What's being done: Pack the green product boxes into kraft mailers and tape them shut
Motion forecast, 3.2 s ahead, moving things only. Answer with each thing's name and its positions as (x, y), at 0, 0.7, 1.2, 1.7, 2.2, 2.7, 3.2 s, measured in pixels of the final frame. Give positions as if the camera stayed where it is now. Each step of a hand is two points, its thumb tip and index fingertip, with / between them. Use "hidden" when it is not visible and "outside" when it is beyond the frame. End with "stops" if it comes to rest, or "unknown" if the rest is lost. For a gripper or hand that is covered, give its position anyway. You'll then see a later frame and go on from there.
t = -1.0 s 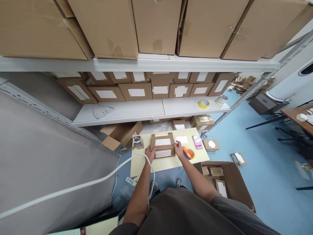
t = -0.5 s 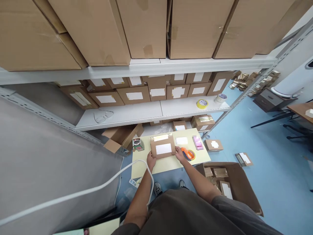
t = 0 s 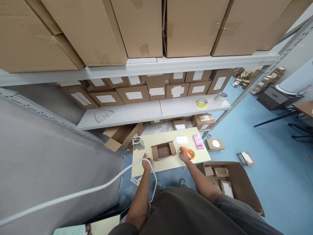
small kraft cardboard mailer box: (164, 151) (162, 150) (163, 152) (163, 150) (166, 157) (160, 163) outside
left hand: (152, 157)/(148, 151) (160, 158)/(157, 155) (160, 161)/(158, 160) (158, 160)/(158, 160) (161, 167)/(161, 168) (161, 180)/(160, 180) outside
right hand: (180, 154)/(178, 147) (169, 156)/(168, 152) (173, 159)/(171, 145) (170, 156)/(170, 141) (171, 152)/(170, 146) (165, 154)/(161, 146) outside

